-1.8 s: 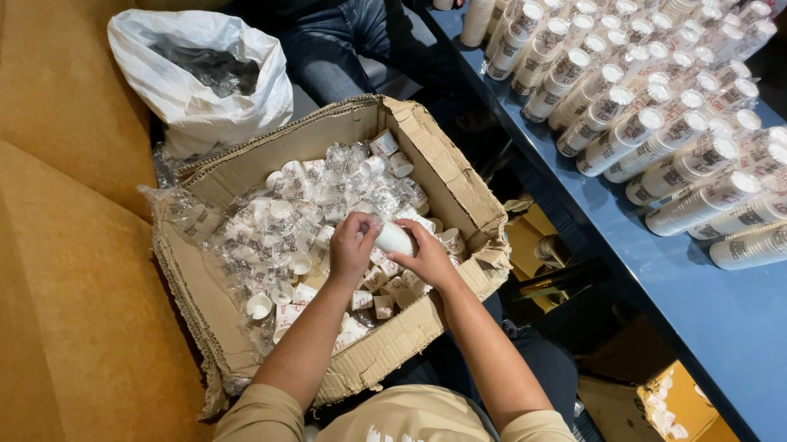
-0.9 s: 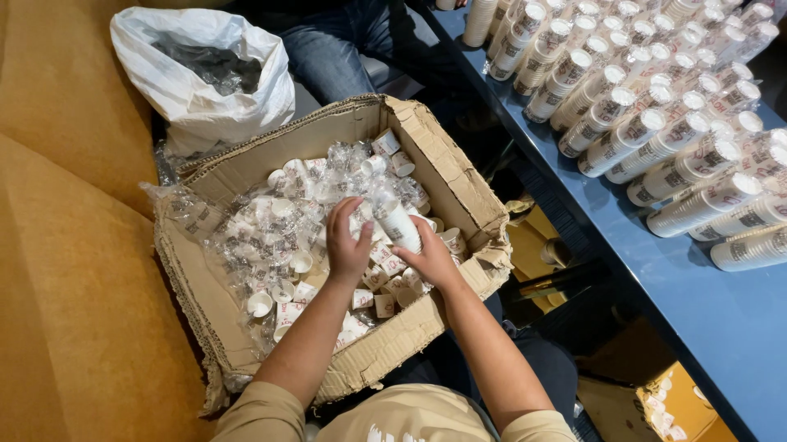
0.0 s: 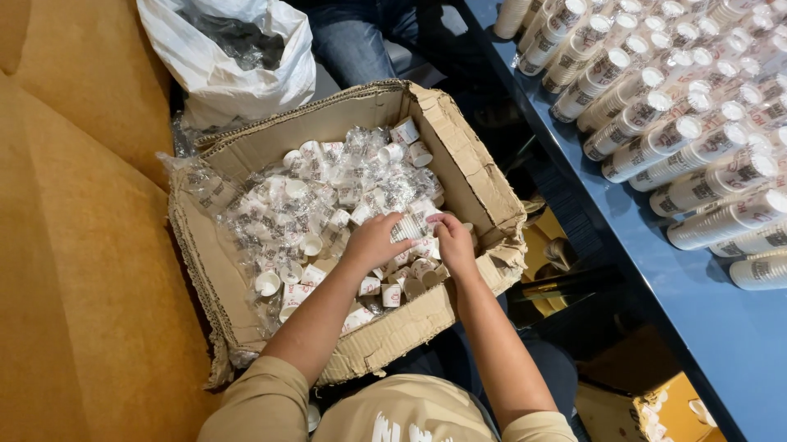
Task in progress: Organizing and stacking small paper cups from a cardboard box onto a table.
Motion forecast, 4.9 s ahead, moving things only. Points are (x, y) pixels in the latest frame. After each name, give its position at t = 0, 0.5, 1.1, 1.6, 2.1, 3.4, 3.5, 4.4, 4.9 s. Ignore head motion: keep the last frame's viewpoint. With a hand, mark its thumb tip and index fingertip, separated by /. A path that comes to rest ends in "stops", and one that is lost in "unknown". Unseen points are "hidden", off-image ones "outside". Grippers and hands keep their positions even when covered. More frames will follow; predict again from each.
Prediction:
stack of paper cups in a clear sleeve: (406, 228) (400, 232) (404, 233) (402, 228) (399, 230) (387, 222) (385, 219) (393, 259) (410, 265)
left hand: (414, 244)/(400, 215) (410, 248)/(399, 220) (413, 249)/(399, 223) (409, 242)/(399, 219) (410, 238)/(399, 221) (402, 221)/(387, 215) (399, 217)/(385, 211) (397, 218)/(398, 209) (413, 229)/(410, 222)
right hand: (439, 225)/(430, 220) (420, 232)/(420, 226) (424, 232)/(424, 234) (440, 216)/(425, 225) (423, 232)/(420, 228) (462, 210)/(458, 206) (464, 211)/(463, 202) (411, 241)/(416, 237) (421, 228)/(427, 209)

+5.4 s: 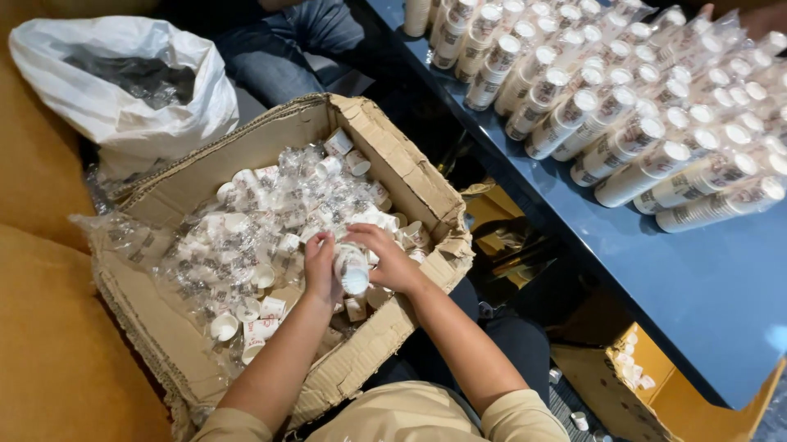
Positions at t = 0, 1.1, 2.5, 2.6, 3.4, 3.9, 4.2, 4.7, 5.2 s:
stack of paper cups in a clear sleeve: (353, 269) (732, 208) (617, 228) stops
left hand: (326, 236)/(327, 236) (331, 235)/(340, 238) (346, 298)/(342, 282) (349, 280)/(340, 261) (328, 240)/(326, 228) (317, 267)/(306, 248) (325, 274)/(324, 264) (344, 247)/(324, 232) (344, 274)/(334, 258)
right hand: (352, 274)/(348, 238) (630, 219)/(646, 220) (366, 234)/(373, 209) (364, 237)/(370, 211) (349, 254)/(350, 219) (359, 236)/(369, 210) (358, 237)/(368, 213) (354, 246)/(351, 225) (358, 237)/(372, 202)

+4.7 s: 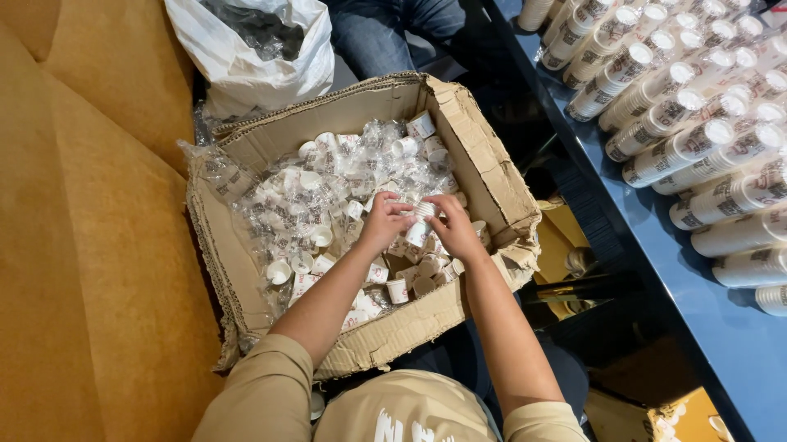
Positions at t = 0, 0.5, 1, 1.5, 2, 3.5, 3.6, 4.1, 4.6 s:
stack of white paper cups: (424, 214) (447, 201) (422, 228) (423, 223) (468, 188) (429, 208) (427, 210) (416, 222) (412, 233)
heap of clear plastic wrappers: (320, 192) (320, 192) (320, 192) (311, 189) (378, 204) (356, 212) stops
small printed paper cup: hidden hidden hidden hidden hidden hidden (301, 208) (385, 198) (405, 222)
left hand: (414, 218)/(398, 199) (405, 245)/(398, 227) (413, 219)/(413, 214) (299, 194)/(271, 191) (312, 165)/(299, 156) (298, 196)/(275, 194) (316, 217)/(292, 206) (370, 193)/(373, 195) (403, 221)/(397, 220)
right hand: (427, 219)/(429, 197) (432, 211)/(455, 180) (419, 250)/(425, 194) (419, 242)/(420, 205) (448, 195)/(484, 168) (418, 232)/(433, 184) (418, 233)/(431, 184) (420, 244)/(422, 200) (418, 260)/(415, 202)

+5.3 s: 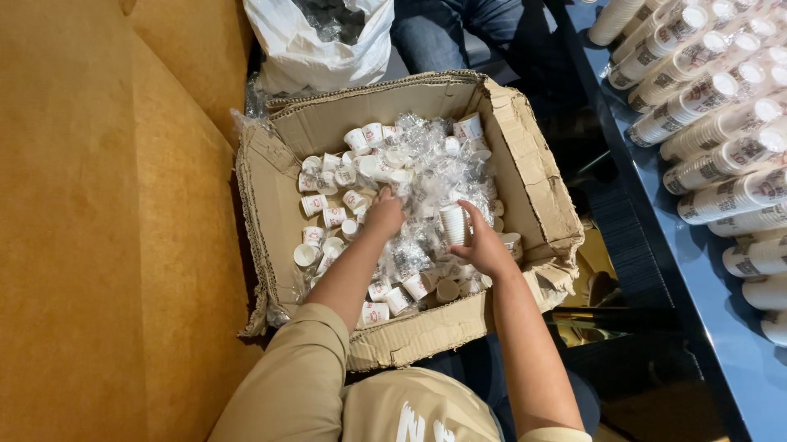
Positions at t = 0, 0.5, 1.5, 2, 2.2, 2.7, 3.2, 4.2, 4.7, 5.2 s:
stack of white paper cups: (454, 225) (444, 236) (459, 221) (443, 231) (446, 233) (456, 229) (460, 226) (438, 241) (477, 215) (446, 236)
heap of clear plastic wrappers: (427, 199) (427, 199) (427, 199) (427, 199) (427, 199) (427, 199) (446, 210) (406, 262) stops
left hand: (401, 213)/(401, 196) (394, 162)/(409, 176) (387, 208)/(388, 205) (433, 203)/(432, 200) (442, 210)/(440, 205) (359, 139)/(343, 134) (439, 191)/(433, 183) (431, 227)/(431, 224) (399, 233)/(408, 220) (396, 194)/(389, 181)
right hand: (450, 251)/(459, 202) (445, 265)/(443, 212) (450, 253)/(471, 195) (441, 264)/(449, 204) (444, 267)/(462, 202) (449, 262)/(469, 202) (449, 259)/(473, 199) (442, 272)/(444, 210) (455, 240)/(506, 192) (441, 261)/(462, 202)

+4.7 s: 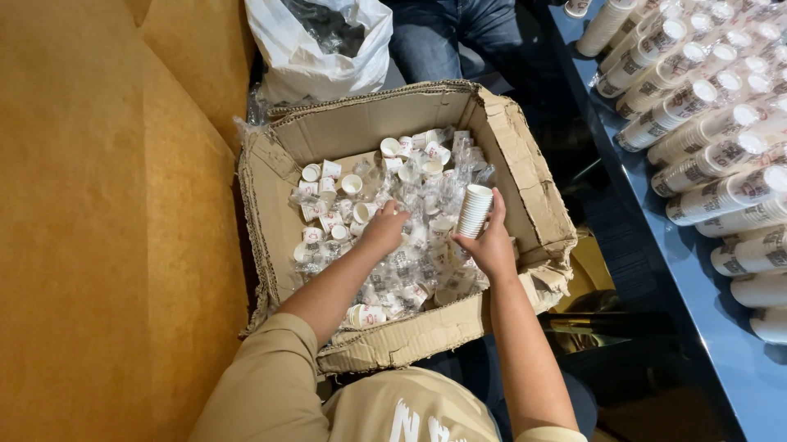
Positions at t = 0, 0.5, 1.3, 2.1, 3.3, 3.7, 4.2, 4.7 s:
stack of white paper cups: (473, 212) (444, 232) (431, 243) (481, 214) (471, 217) (443, 236) (434, 243) (449, 225)
small printed paper cup: hidden (403, 200) (423, 220) hidden hidden hidden hidden hidden
left hand: (398, 233)/(407, 220) (395, 194)/(388, 182) (420, 214)/(411, 181) (359, 209)/(365, 185) (406, 218)/(412, 212) (397, 205)/(398, 198) (423, 226)/(423, 222) (414, 206)/(416, 200)
right hand: (454, 237)/(501, 189) (440, 257)/(459, 199) (436, 283)/(437, 215) (460, 236)/(511, 192) (455, 239)/(501, 190) (447, 265)/(457, 205) (448, 275)/(443, 217) (444, 265)/(460, 203)

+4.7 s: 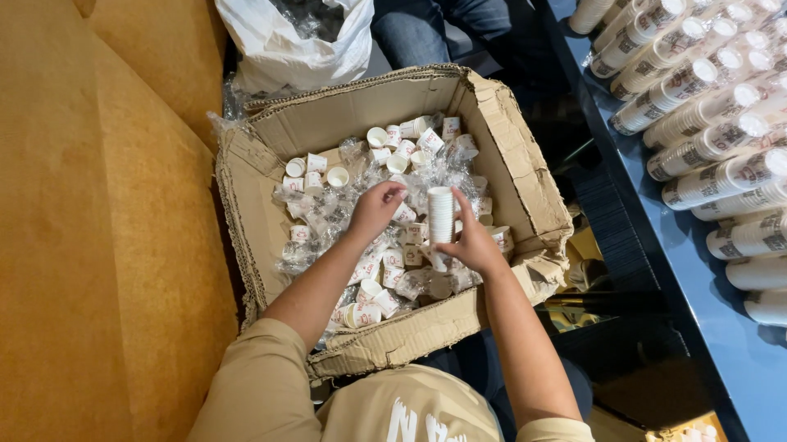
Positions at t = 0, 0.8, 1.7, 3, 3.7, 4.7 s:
stack of white paper cups: (440, 215) (511, 197) (499, 198) (472, 200) (443, 206) (424, 230)
clear plastic sleeve: hidden hidden (435, 239) (439, 231) (418, 246) (411, 265)
left hand: (404, 196)/(406, 190) (405, 223)/(420, 207) (427, 231)/(433, 227) (440, 232)/(440, 225) (426, 214)/(440, 218) (428, 210)/(421, 181)
right hand: (436, 256)/(451, 191) (489, 200)/(561, 186) (493, 208)/(544, 186) (457, 220)/(513, 181) (446, 235)/(474, 179) (439, 235)/(445, 215)

